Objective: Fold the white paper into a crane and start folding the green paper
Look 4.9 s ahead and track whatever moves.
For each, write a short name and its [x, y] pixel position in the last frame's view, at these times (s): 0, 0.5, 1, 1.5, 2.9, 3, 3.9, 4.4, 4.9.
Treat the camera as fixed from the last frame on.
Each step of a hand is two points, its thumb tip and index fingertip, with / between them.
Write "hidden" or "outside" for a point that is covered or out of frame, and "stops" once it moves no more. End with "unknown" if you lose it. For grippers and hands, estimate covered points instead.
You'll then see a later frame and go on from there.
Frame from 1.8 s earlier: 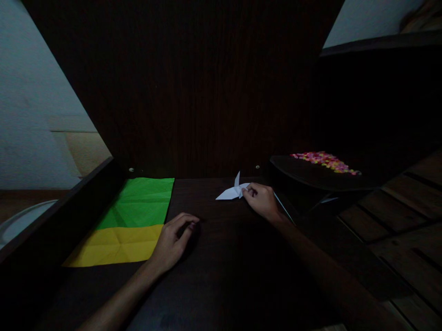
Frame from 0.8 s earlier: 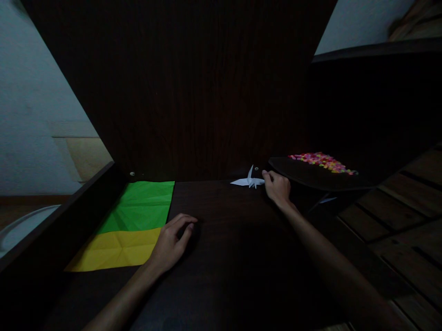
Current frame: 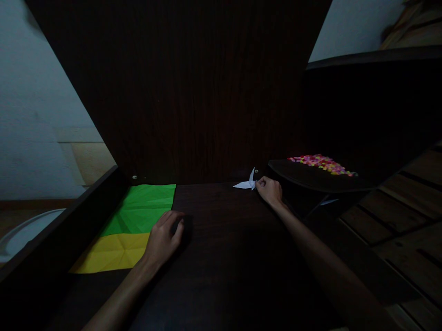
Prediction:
green paper sheet: [142, 209] [142, 209] [142, 207] [141, 208] [208, 221] [210, 219] [219, 229] [213, 239] [212, 240]
left hand: [183, 221]/[187, 219] [177, 218]/[180, 216] [169, 218]/[155, 205] [167, 216]/[158, 212] [231, 250]/[233, 249] [235, 257]/[235, 255] [217, 262]/[216, 226] [211, 272]/[211, 230] [186, 225]/[192, 231]
right hand: [258, 183]/[258, 185] [260, 179]/[262, 183] [235, 198]/[236, 206] [222, 214]/[224, 222] [232, 199]/[230, 197] [231, 204]/[232, 196] [247, 192]/[231, 206] [226, 232]/[216, 215] [220, 245]/[211, 228]

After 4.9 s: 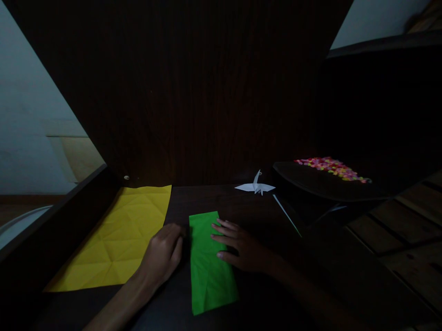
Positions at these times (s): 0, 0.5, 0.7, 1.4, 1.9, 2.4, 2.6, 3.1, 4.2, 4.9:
green paper sheet: [210, 257] [209, 259] [209, 259] [209, 260] [209, 248] [207, 239] [207, 240] [206, 239] [205, 240] [199, 241]
left hand: [181, 236]/[187, 242] [210, 277]/[210, 231] [210, 284]/[210, 232] [210, 306]/[211, 239] [212, 291]/[222, 251] [209, 269]/[215, 240] [208, 270]/[215, 240] [209, 269]/[216, 240] [207, 269]/[214, 239] [189, 235]/[185, 218]
right hand: [219, 259]/[209, 238] [219, 292]/[207, 236] [216, 274]/[207, 234] [216, 238]/[208, 218] [213, 227]/[207, 209] [215, 232]/[210, 213] [218, 248]/[212, 223] [232, 290]/[216, 267] [225, 259]/[216, 248] [210, 265]/[206, 237]

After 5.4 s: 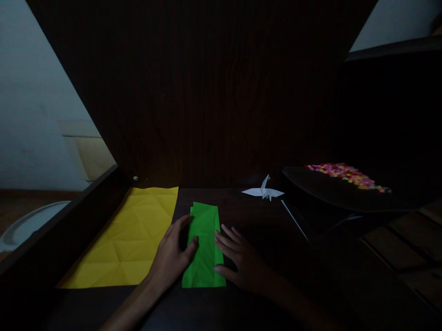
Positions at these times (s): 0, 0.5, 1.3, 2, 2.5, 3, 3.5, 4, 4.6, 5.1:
green paper sheet: [204, 245] [198, 250] [214, 254] stops
left hand: [194, 236]/[191, 218] [185, 221]/[183, 215] [222, 282]/[228, 248] [224, 293]/[216, 234] [225, 293]/[213, 231] unknown
right hand: [217, 272]/[212, 240] [214, 273]/[208, 246] [246, 227]/[235, 225] [232, 241]/[232, 216] [229, 262]/[220, 235] [225, 271]/[219, 234] [213, 267]/[213, 229] [211, 247]/[207, 221] [208, 242]/[206, 216] [217, 257]/[214, 224]

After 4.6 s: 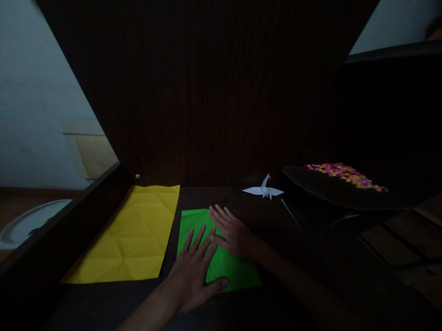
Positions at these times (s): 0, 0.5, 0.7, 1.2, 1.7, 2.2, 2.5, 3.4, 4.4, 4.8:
right hand: [210, 239]/[208, 214] [219, 254]/[216, 221] [224, 259]/[220, 224] [238, 275]/[233, 235] [242, 277]/[234, 241] [213, 254]/[212, 225] [212, 259]/[213, 224] [211, 266]/[210, 227] [213, 260]/[213, 223] [212, 262]/[211, 227]

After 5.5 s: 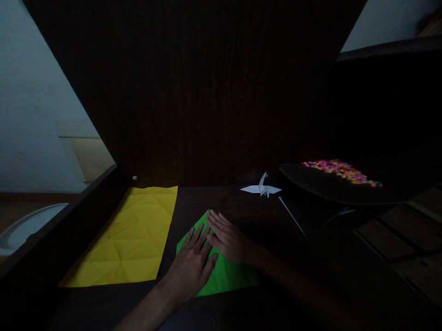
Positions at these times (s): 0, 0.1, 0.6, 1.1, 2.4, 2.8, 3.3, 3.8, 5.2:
green paper sheet: [213, 257] [213, 256] [218, 251] [217, 251] [219, 251] [217, 250] [217, 251] [216, 249] [229, 263]
left hand: [216, 258]/[220, 239] [217, 258]/[220, 241] [223, 249]/[217, 221] [219, 256]/[215, 226] [223, 235]/[214, 212] [222, 255]/[214, 224] [220, 265]/[213, 228] [219, 263]/[211, 229] [216, 254]/[216, 255]
right hand: [206, 238]/[204, 219] [205, 236]/[203, 217] [210, 234]/[208, 213] [208, 238]/[206, 214] [213, 244]/[209, 213] [211, 234]/[208, 214] [210, 240]/[208, 215] [217, 258]/[211, 226] [221, 239]/[225, 232]

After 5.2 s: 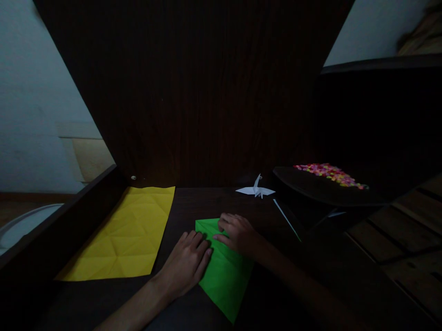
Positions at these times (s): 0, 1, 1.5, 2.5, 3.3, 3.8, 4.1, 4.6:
green paper sheet: [222, 260] [219, 233] [218, 228] [218, 236] [219, 231] stops
left hand: [209, 251]/[210, 252] [209, 255]/[211, 237] [210, 254]/[210, 234] [200, 256]/[195, 267] [214, 275]/[213, 238] stops
right hand: [216, 237]/[219, 231] [204, 221]/[202, 214] [204, 220]/[201, 221] [202, 256]/[202, 231] [204, 238]/[201, 217] [196, 245]/[196, 217] [205, 239]/[203, 219] [216, 245]/[216, 214]

